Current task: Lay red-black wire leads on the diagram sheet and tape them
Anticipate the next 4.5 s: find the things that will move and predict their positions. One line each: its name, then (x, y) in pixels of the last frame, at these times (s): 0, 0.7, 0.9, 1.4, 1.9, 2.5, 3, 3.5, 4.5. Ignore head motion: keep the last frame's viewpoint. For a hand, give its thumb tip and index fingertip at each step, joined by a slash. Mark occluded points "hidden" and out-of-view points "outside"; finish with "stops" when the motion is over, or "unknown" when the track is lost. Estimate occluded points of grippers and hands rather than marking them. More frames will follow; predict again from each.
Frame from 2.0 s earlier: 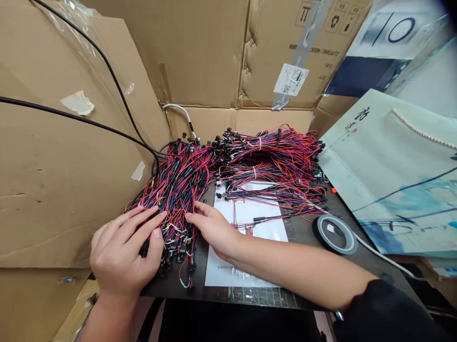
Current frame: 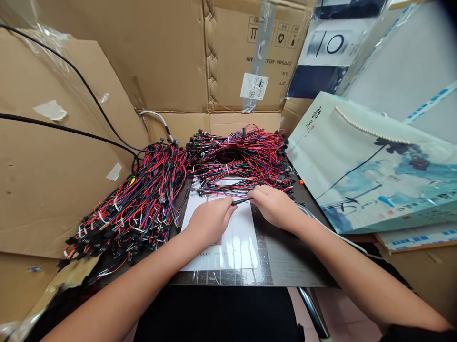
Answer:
red-black wire lead: (239, 201) (241, 200) (241, 201) (240, 207) (241, 207) (241, 207) (241, 205) (246, 207) (260, 194)
left hand: (233, 207)/(229, 210) (190, 215)/(180, 222) (161, 204)/(153, 207) (145, 211)/(126, 202) (126, 203)/(126, 193) (174, 242)/(178, 219) (198, 237)/(201, 222) (233, 207)/(232, 212) (244, 205)/(246, 212)
right hand: (254, 200)/(248, 200) (258, 198)/(255, 199) (257, 199)/(255, 200) (254, 205)/(253, 205) (254, 206)/(253, 206) (253, 207)/(253, 206) (256, 202)/(253, 203) (262, 204)/(252, 204) (292, 186)/(303, 167)

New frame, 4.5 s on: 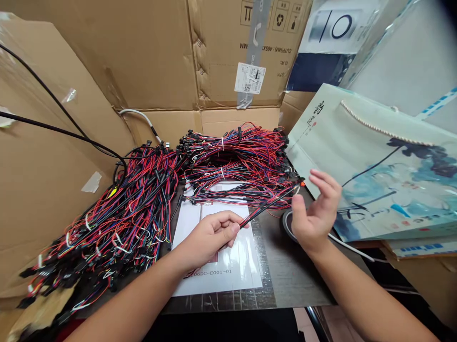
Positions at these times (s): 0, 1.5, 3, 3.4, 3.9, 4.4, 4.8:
red-black wire lead: (261, 209) (274, 203) (92, 194) (95, 190) (95, 181) stops
red-black wire lead: hidden hidden (113, 283) (113, 283) (113, 283) (113, 283) (131, 281)
left hand: (242, 223)/(244, 228) (240, 220)/(236, 226) (122, 213)/(130, 205) (156, 252)/(165, 228) (143, 236)/(127, 227) (130, 235)/(116, 219) (122, 231)/(114, 218)
right hand: (297, 198)/(310, 177) (301, 194)/(287, 182) (109, 186)/(115, 183) (110, 195)/(104, 190) (143, 179)/(145, 180) (171, 234)/(166, 235) (166, 252)/(163, 254)

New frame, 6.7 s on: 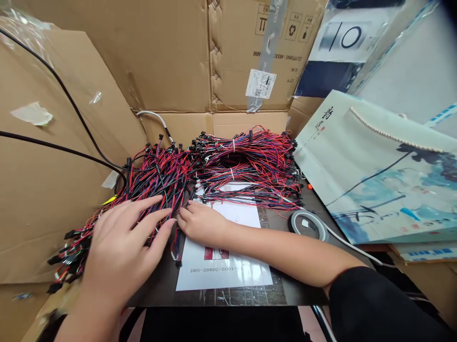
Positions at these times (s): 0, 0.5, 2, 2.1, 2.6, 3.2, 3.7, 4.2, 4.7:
black tape roll: (308, 227) hidden (314, 200) (313, 201) (317, 204) stops
red-black wire lead: (246, 203) (246, 203) (254, 213) (254, 214) (249, 221) (254, 218) (259, 217) (269, 215) (258, 219)
red-black wire lead: (177, 239) hidden hidden hidden hidden (205, 237) stops
left hand: (165, 225)/(168, 213) (218, 220)/(213, 223) (223, 211)/(224, 210) (221, 212)/(218, 213) (222, 214)/(226, 207) (186, 228)/(189, 213) (181, 222)/(177, 211) (202, 231)/(199, 224) (195, 230)/(193, 222)
right hand: (183, 224)/(181, 220) (281, 227)/(289, 222) (301, 201)/(314, 210) (300, 202)/(314, 210) (285, 219)/(283, 208) (322, 220)/(319, 204) (347, 212)/(343, 200) (353, 196)/(355, 190) (326, 201)/(318, 198)

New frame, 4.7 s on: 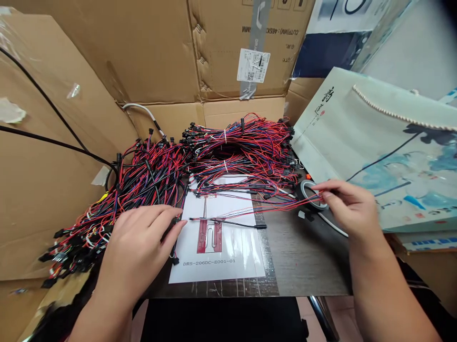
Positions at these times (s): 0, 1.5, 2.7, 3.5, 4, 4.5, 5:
red-black wire lead: (246, 213) (219, 220) (226, 223) (226, 223) (230, 219) (240, 212) (231, 239)
red-black wire lead: (176, 242) (140, 249) (219, 174) (221, 244) (232, 244) stops
left hand: (181, 226)/(180, 218) (136, 274)/(144, 289) (197, 223)/(197, 209) (173, 214)/(173, 215) (204, 231)/(208, 228) (214, 228)/(210, 231) (194, 214)/(191, 214)
right hand: (320, 192)/(313, 189) (241, 227)/(233, 214) (249, 213)/(241, 219) (233, 246)/(231, 247) (255, 209)/(253, 212) (272, 201)/(273, 199) unknown

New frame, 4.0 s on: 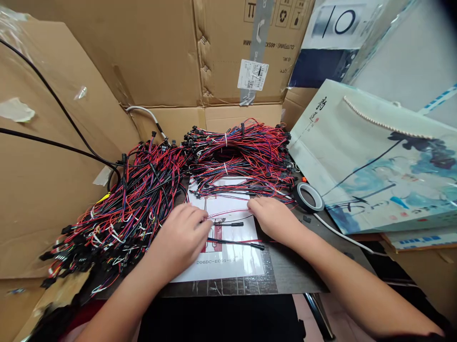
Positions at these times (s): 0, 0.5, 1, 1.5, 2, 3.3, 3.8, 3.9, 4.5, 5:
red-black wire lead: (232, 217) (243, 209) (233, 235) (224, 262) (204, 263) hidden hidden hidden hidden hidden
left hand: (206, 230)/(210, 227) (215, 227)/(211, 230) (195, 213)/(192, 214) (162, 185)/(169, 183) (139, 170)/(143, 166) (162, 249)/(173, 246) (159, 251)/(153, 260) (158, 250)/(153, 256) (160, 254)/(167, 241) (157, 262)/(164, 251)
right hand: (254, 210)/(253, 212) (271, 200)/(272, 199) unknown

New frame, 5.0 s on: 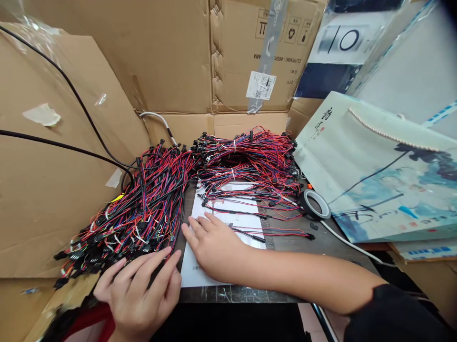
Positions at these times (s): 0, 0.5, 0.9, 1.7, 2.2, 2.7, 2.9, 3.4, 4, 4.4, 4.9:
black tape roll: (315, 205) (315, 205) (315, 205) (315, 205) (315, 205) (315, 205) (315, 205) (315, 205) (309, 191) (323, 178) (306, 182)
red-black wire lead: (250, 214) (250, 214) (250, 214) (249, 218) (255, 226) (255, 226) (255, 226) (255, 226) (255, 226) (255, 225) (255, 217)
left hand: (169, 264)/(177, 254) (223, 231)/(224, 230) (231, 217)/(228, 213) (225, 217)/(222, 220) (225, 219)/(220, 221) (217, 206)/(216, 205) (216, 206)/(214, 207) (217, 202)/(211, 206) (216, 202)/(215, 198) (230, 221)/(225, 224) (229, 216)/(226, 218)
right hand: (193, 251)/(184, 226) (293, 205)/(298, 199) (303, 194)/(291, 191) (266, 223)/(261, 219) (275, 206)/(272, 208) (287, 198)/(286, 203) (288, 195)/(288, 200) (279, 201)/(270, 197) (303, 195)/(315, 202) (311, 183)/(316, 187) (287, 200)/(298, 190)

